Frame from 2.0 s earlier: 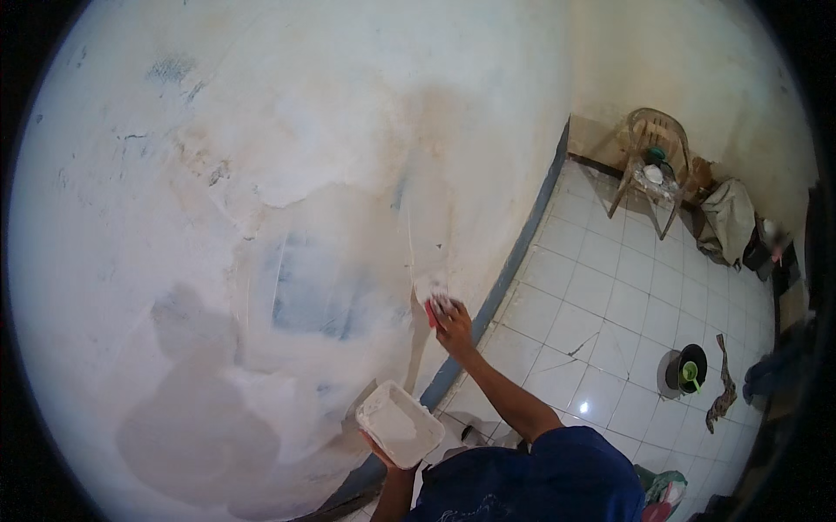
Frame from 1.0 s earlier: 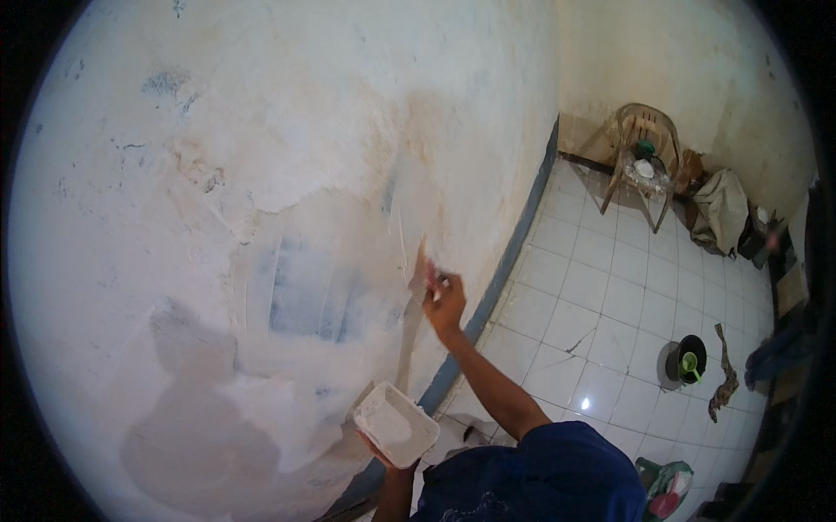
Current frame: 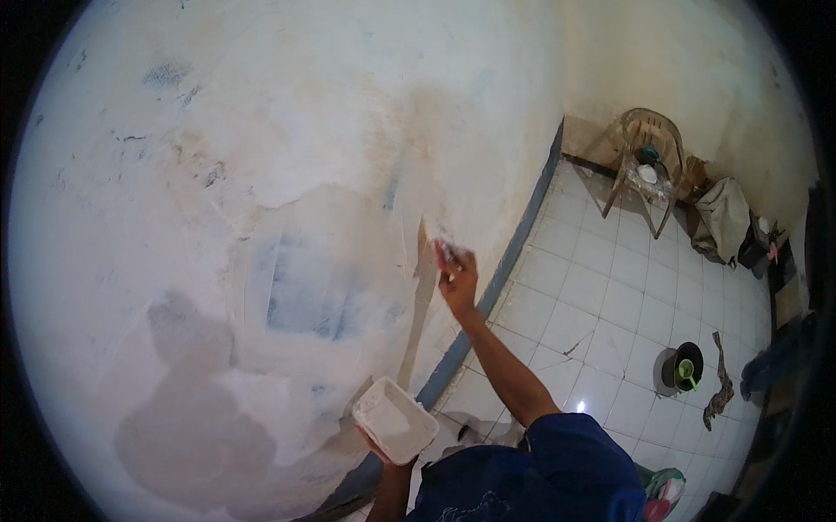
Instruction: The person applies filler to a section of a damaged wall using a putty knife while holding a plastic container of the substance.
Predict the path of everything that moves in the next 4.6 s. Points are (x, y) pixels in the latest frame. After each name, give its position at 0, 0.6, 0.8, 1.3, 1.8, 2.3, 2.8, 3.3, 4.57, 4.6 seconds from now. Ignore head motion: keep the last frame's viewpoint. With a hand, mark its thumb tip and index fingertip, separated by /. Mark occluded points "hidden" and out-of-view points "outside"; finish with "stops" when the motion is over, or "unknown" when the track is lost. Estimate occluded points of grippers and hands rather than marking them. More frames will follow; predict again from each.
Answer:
red putty knife: (440, 243) (427, 190) (422, 278) (422, 291) (438, 315) (429, 293) (421, 307) (427, 224) (432, 288) (429, 301)
left hand: (356, 429)/(379, 401) (352, 433)/(378, 401) (353, 432)/(378, 401) (350, 434)/(376, 403) (351, 431)/(377, 401) (403, 426)/(390, 403) (404, 422)/(393, 406) stops
right hand: (443, 271)/(439, 254) (440, 220)/(431, 196) (436, 303)/(422, 286) (426, 311)/(418, 293) (452, 325)/(443, 315) (430, 311)/(430, 295) (421, 326)/(415, 310) (434, 253)/(431, 234) (437, 312)/(436, 294) (433, 325)/(432, 306)

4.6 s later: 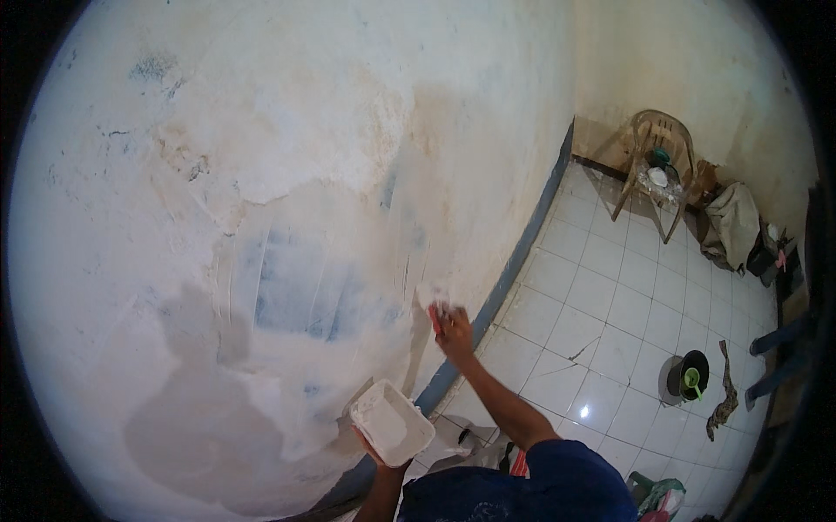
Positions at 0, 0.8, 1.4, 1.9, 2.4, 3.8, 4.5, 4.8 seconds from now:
red putty knife: (435, 304) (453, 294) (438, 289) (439, 298) (417, 339) (408, 317) (417, 365) (428, 308)
white plastic filler container: (392, 423) (393, 421) (386, 425) (383, 423) (384, 422) (375, 434) (377, 432) (382, 430)
left hand: (405, 424)/(399, 406) (405, 428)/(395, 396) (398, 428)/(393, 407) (397, 424)/(394, 404) (397, 423)/(395, 402) (337, 443)/(367, 414) (338, 438)/(374, 410) (343, 435)/(380, 406)
right hand: (439, 328)/(437, 309) (457, 309)/(455, 291) (436, 302)/(437, 287) (446, 312)/(441, 295) (430, 354)/(418, 340) (409, 342)/(404, 325) (425, 386)/(418, 371) (432, 333)/(428, 313)

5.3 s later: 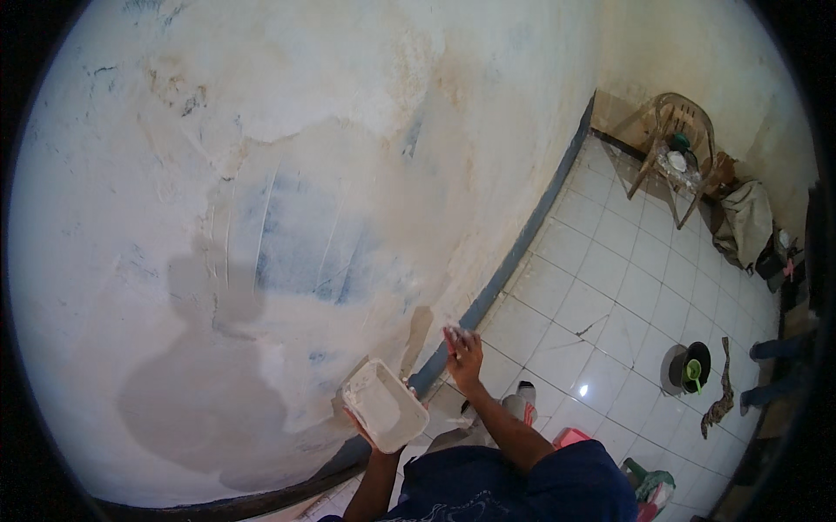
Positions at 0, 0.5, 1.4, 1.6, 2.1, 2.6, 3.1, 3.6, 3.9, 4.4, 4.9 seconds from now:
red putty knife: (451, 335) (418, 325) (450, 318) (457, 316) (426, 320) (412, 346) (438, 301) (427, 327) (376, 337) (386, 326) (398, 336)
white plastic filler container: (385, 405) (384, 411) (373, 458) (363, 458) (362, 455) (365, 457) (366, 456) (363, 454) (361, 458) (358, 459) (353, 463)
left hand: (346, 411)/(387, 380) (345, 416)/(383, 386) (335, 466)/(368, 433) (326, 465)/(359, 433) (322, 462)/(358, 431) (342, 461)/(366, 438) (330, 462)/(365, 432) (325, 462)/(362, 429) (323, 468)/(359, 434) (320, 468)/(353, 434) (317, 474)/(345, 439)
right hand: (450, 352)/(447, 333) (420, 343)/(417, 327) (453, 322)/(454, 317) (462, 312)/(461, 317) (423, 332)/(424, 319) (411, 362)/(409, 349) (434, 307)/(437, 309) (423, 335)/(428, 320) (377, 359)/(378, 349) (386, 342)/(386, 324) (385, 356)/(385, 336)

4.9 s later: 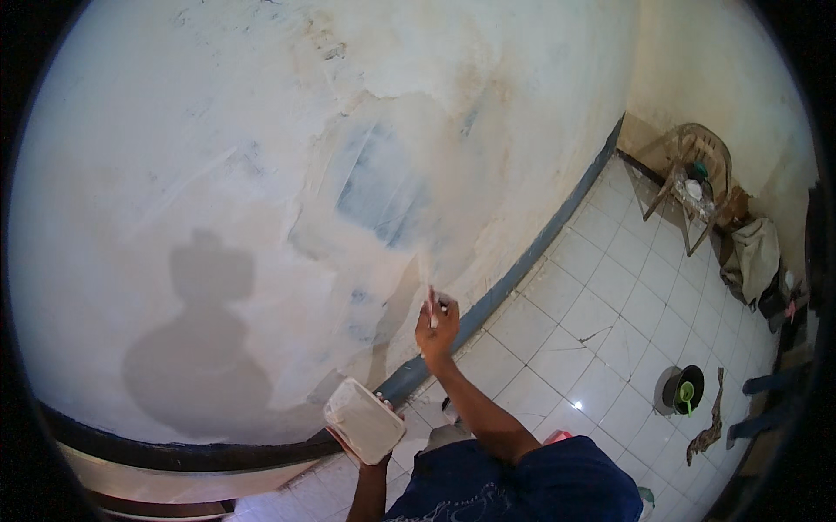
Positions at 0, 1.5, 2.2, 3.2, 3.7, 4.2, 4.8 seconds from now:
red putty knife: (431, 295) (412, 323) (418, 316) (382, 330) (417, 340) (370, 316) (402, 342)
white plastic filler container: (364, 420) (341, 435) (342, 431) stops
left hand: (326, 428)/(361, 395) (305, 439)/(339, 411) (305, 432)/(339, 407) stops
right hand: (416, 314)/(420, 293) (412, 321)/(410, 325) (431, 326)/(437, 323) (393, 324)/(388, 329) (426, 341)/(426, 339) (374, 307)/(377, 314) (414, 340)/(415, 343)

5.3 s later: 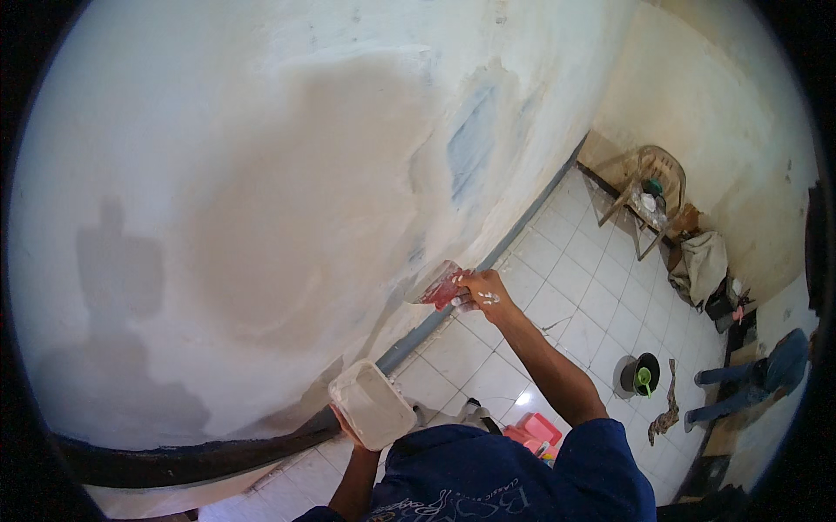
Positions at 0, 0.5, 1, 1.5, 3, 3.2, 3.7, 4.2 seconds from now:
red putty knife: (441, 286) (418, 250) (444, 311) (415, 276) (440, 231) (425, 233) (442, 257) (422, 272)
right hand: (456, 278)/(455, 283) (439, 231)/(435, 239) (458, 302)/(456, 308) (434, 261)/(429, 268) (434, 266)/(440, 231) (416, 265)/(425, 233) (432, 283)/(442, 254) (426, 300)/(426, 274)

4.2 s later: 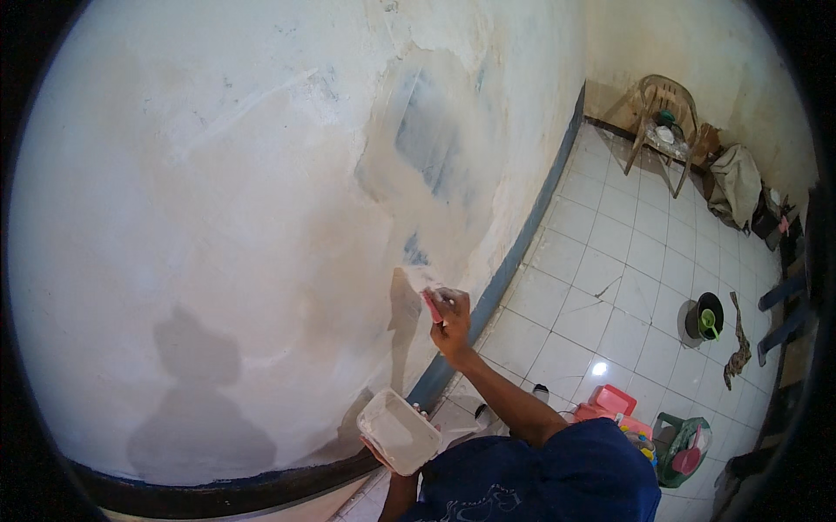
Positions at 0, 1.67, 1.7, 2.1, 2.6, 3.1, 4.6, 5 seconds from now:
red putty knife: (427, 290) (436, 319) (442, 308) (413, 346) (419, 360) (406, 366) (402, 372) (416, 327)
right hand: (440, 316)/(430, 291) (440, 332)/(435, 313) (445, 320)/(441, 302) (419, 363)/(415, 353) (424, 376)/(417, 364) (414, 381)/(410, 375) (401, 385)/(400, 373) (414, 343)/(417, 337)

